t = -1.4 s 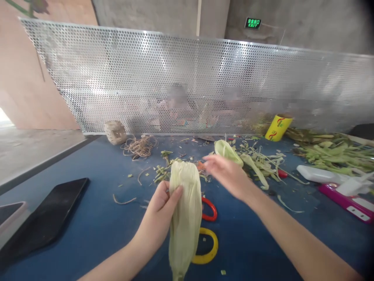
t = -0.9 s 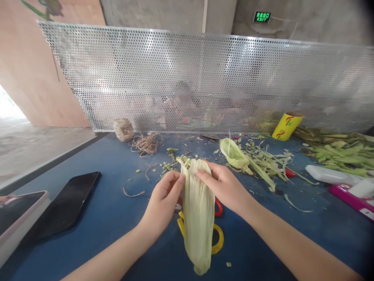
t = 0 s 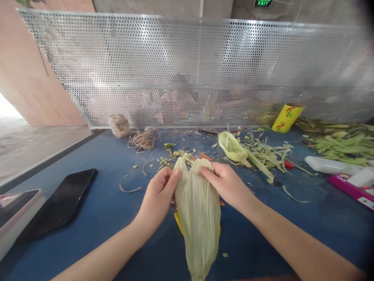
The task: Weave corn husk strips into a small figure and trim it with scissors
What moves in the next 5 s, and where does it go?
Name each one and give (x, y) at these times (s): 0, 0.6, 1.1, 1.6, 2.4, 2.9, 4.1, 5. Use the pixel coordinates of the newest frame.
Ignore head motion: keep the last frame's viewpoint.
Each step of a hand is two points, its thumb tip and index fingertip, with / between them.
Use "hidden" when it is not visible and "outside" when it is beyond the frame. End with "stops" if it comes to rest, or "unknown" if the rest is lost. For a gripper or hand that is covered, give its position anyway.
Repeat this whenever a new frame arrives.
wide pale green corn husk: (198, 215) (197, 216) (223, 157) (230, 181) (245, 227) (245, 227) (226, 199) (209, 231)
long corn husk strip: hidden hidden hidden (175, 212) (195, 222) (193, 224) (160, 226) (145, 255)
left hand: (181, 170)/(173, 186) (181, 172)/(178, 182) (142, 150)/(140, 162) (172, 164)/(168, 174) (196, 182)/(194, 192) (195, 180)/(189, 195) (182, 194)/(183, 188) (201, 191)/(188, 197)
right hand: (199, 169)/(200, 181) (200, 168)/(204, 181) (240, 138)/(244, 145) unknown

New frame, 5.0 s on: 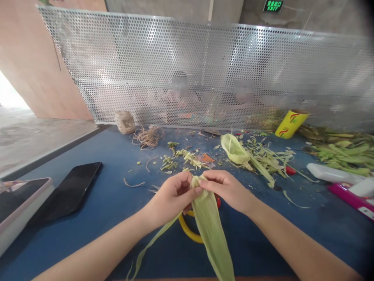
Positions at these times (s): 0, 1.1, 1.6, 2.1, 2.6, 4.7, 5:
wide pale green corn husk: (210, 226) (208, 234) (210, 233) (201, 228) (198, 227) hidden (252, 221)
left hand: (204, 189)/(191, 194) (203, 192)/(195, 201) (198, 190)/(189, 200) (206, 195)/(196, 196) (205, 192)/(187, 194) (195, 182)/(193, 188) (202, 190)/(200, 194)
right hand: (198, 182)/(212, 194) (203, 187)/(213, 197) (200, 182)/(208, 196) (201, 178)/(210, 191) (199, 182)/(205, 189) unknown

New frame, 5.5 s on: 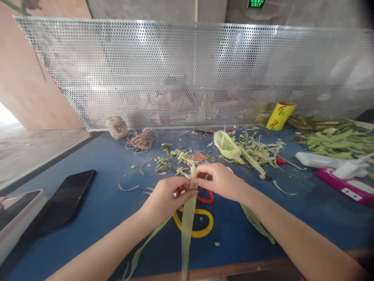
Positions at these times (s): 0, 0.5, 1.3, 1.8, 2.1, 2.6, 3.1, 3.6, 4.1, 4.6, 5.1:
long corn husk strip: (152, 237) (189, 190) (185, 224) (184, 223) (191, 225) (199, 226) (201, 226) (199, 226) (196, 221) (201, 212) (201, 206)
narrow corn husk strip: (188, 219) (235, 215) stops
left hand: (194, 190)/(190, 194) (186, 190)/(187, 189) (186, 185)/(189, 190) (188, 184)/(187, 191) (187, 189)/(183, 195) (192, 187)/(190, 199) (191, 191)/(192, 200) (186, 193)/(186, 203) (184, 187)/(186, 191) (181, 185)/(184, 182) (186, 189)/(191, 181)
right hand: (194, 177)/(196, 182) (209, 165)/(210, 165) (188, 184)/(195, 188) (188, 185)/(194, 189) (195, 186)/(203, 191) (194, 190)/(205, 198) (195, 191)/(203, 198) (195, 189)/(202, 196) (190, 181)/(195, 190) (190, 183)/(192, 188) (197, 169)/(198, 174)

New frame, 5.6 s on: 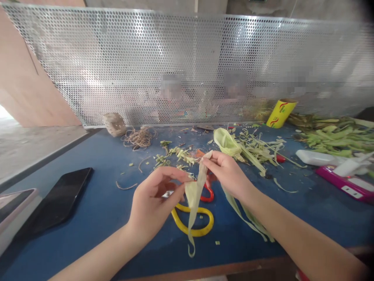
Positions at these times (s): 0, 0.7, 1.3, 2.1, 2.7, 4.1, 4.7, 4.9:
wide pale green corn husk: (250, 215) (250, 215) (247, 200) (243, 193) (226, 204) (223, 172) (227, 177) (229, 179)
long corn husk strip: (194, 199) (133, 170) (210, 208) (228, 219) stops
thin corn husk strip: hidden hidden hidden hidden hidden hidden (261, 157) (258, 168)
left hand: (185, 186)/(184, 179) (137, 167)/(139, 173) (206, 177)/(196, 174) (218, 166)/(217, 163) (214, 169)/(211, 169) (212, 194)/(220, 190) unknown
right hand: (201, 159)/(203, 165) (256, 127)/(258, 132) (225, 166)/(233, 167) (219, 164)/(220, 167) (208, 166)/(209, 171) (225, 137)/(228, 142) (259, 129)/(261, 135) (242, 141)/(244, 146)

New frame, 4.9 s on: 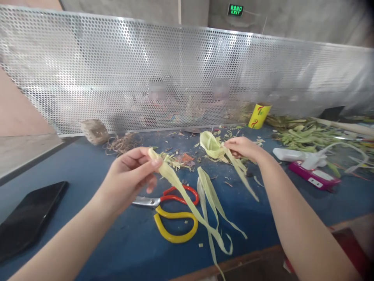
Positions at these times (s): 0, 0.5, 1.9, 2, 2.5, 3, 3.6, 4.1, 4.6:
wide pale green corn husk: (181, 190) (197, 225) (188, 222) (188, 223) (185, 225) (182, 202) (186, 208) (178, 214) (169, 214)
narrow corn husk strip: (218, 205) (218, 205) (209, 208) (209, 209) (208, 213) hidden hidden hidden hidden
thin corn husk strip: (238, 169) (211, 215) (216, 218) (216, 218) (220, 215) hidden hidden (187, 196) (204, 195)
left hand: (167, 162)/(159, 163) (188, 177)/(184, 181) (181, 182)/(177, 184) (179, 182)/(176, 184) (179, 187)/(177, 188) (167, 172)/(168, 174) (168, 171)/(175, 172) (169, 171)/(171, 179) (162, 168)/(164, 173)
right hand: (223, 145)/(226, 149) (197, 184)/(202, 173) (191, 186)/(194, 178) (190, 184)/(193, 174) (188, 182)/(189, 179) (167, 170)/(171, 162) (167, 174)/(173, 165) (175, 165)/(172, 164) (187, 157)/(174, 146)

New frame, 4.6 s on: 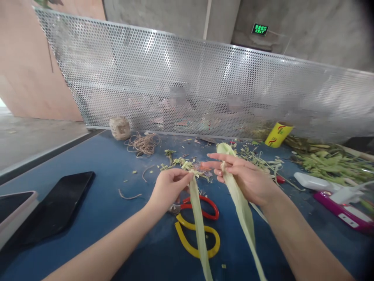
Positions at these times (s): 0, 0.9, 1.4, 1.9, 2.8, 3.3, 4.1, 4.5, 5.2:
wide pale green corn husk: (199, 222) (210, 226) (217, 226) (216, 227) (198, 208) (199, 203) (212, 224) (211, 225) (207, 223)
thin corn husk strip: (243, 211) (225, 225) hidden hidden (237, 207) (244, 182) hidden hidden hidden
left hand: (193, 174)/(193, 180) (199, 179)/(203, 182) (199, 182)/(204, 183) (203, 181)/(207, 182) (192, 167)/(191, 172) (189, 166)/(190, 173) (198, 179)/(202, 177) (205, 188)/(206, 182) (201, 188)/(207, 182)
right hand: (222, 168)/(209, 156) (201, 178)/(197, 178) (200, 182)/(209, 183) (201, 180)/(211, 183) (230, 174)/(226, 177) (252, 157)/(254, 158) (201, 185)/(203, 189) (206, 186)/(208, 189) (212, 186)/(209, 183)

